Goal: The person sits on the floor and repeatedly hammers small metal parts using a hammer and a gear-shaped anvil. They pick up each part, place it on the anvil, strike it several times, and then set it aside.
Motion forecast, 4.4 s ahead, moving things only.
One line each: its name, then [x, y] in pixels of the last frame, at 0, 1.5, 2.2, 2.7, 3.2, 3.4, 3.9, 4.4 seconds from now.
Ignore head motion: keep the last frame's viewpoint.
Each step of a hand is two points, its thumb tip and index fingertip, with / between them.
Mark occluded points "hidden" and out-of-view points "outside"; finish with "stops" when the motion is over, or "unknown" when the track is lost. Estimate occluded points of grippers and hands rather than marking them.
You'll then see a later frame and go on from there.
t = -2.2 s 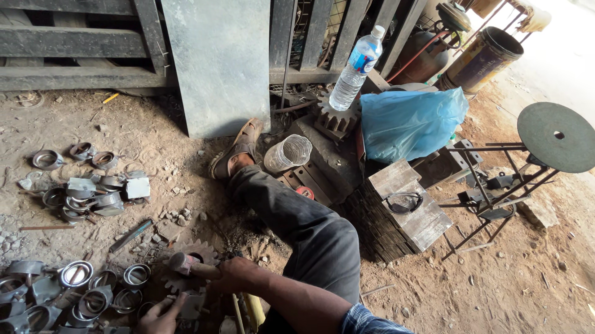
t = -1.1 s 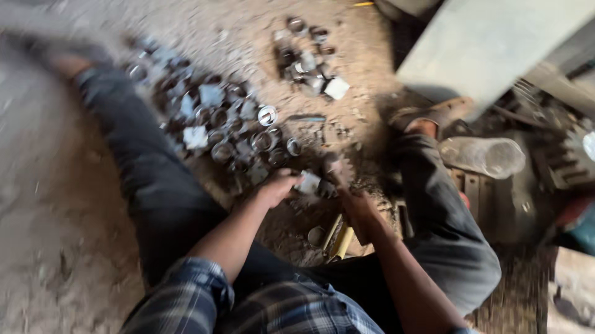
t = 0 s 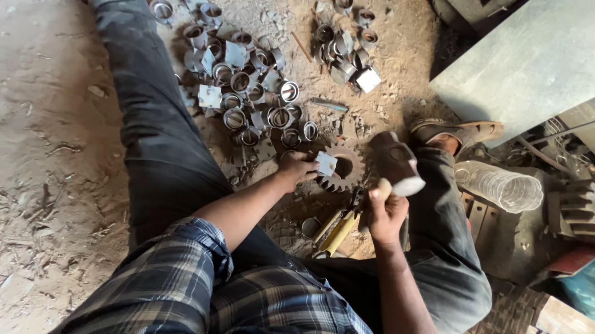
wooden-handled hammer: [389, 181] [351, 175] [371, 171] [366, 170] [373, 168] [346, 172] [349, 170] [351, 174]
left hand: [317, 164]/[313, 159] [321, 166]/[316, 157] [320, 161]/[315, 160] [322, 166]/[317, 166] [321, 166]/[317, 164] [321, 167]/[316, 165] [322, 168]/[319, 170] [321, 164]/[316, 164]
right hand: [374, 188]/[370, 195] [343, 182]/[347, 194] [364, 176]/[358, 183] [358, 177]/[354, 188] [364, 177]/[358, 184] [342, 183]/[349, 185] [342, 176]/[341, 194] [346, 177]/[344, 186]

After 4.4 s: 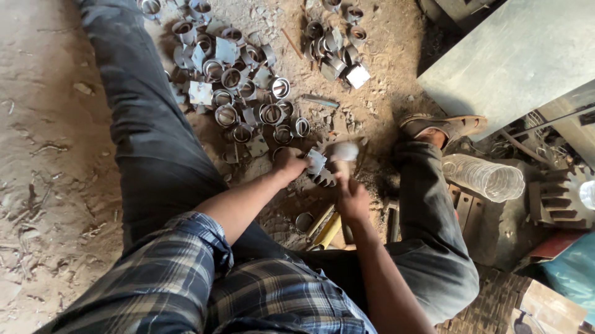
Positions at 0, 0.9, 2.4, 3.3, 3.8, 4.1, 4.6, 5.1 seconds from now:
wooden-handled hammer: [341, 170] [339, 166] [347, 169] [341, 168] [341, 167] [341, 167] [348, 163] [353, 165]
left hand: [312, 161]/[306, 162] [315, 158]/[311, 160] [315, 158]/[303, 154] [308, 161]/[306, 161] [310, 160]/[303, 155] [312, 169]/[306, 175] [309, 159]/[302, 167] [313, 162]/[307, 167]
right hand: [337, 173]/[334, 182] [334, 175]/[334, 192] [337, 180]/[339, 193] [337, 176]/[337, 193] [334, 176]/[338, 189] [333, 175]/[338, 189] [337, 169]/[341, 178] [344, 175]/[344, 186]

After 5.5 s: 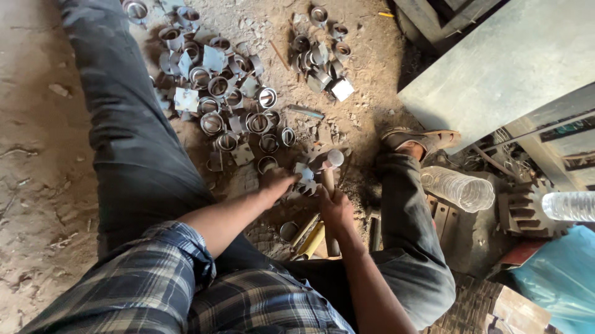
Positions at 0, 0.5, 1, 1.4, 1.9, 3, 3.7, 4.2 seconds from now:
left hand: [299, 177]/[292, 183] [296, 171]/[294, 173] [296, 172]/[290, 178] [297, 170]/[289, 166] [297, 168]/[289, 164] [296, 171]/[294, 171] stops

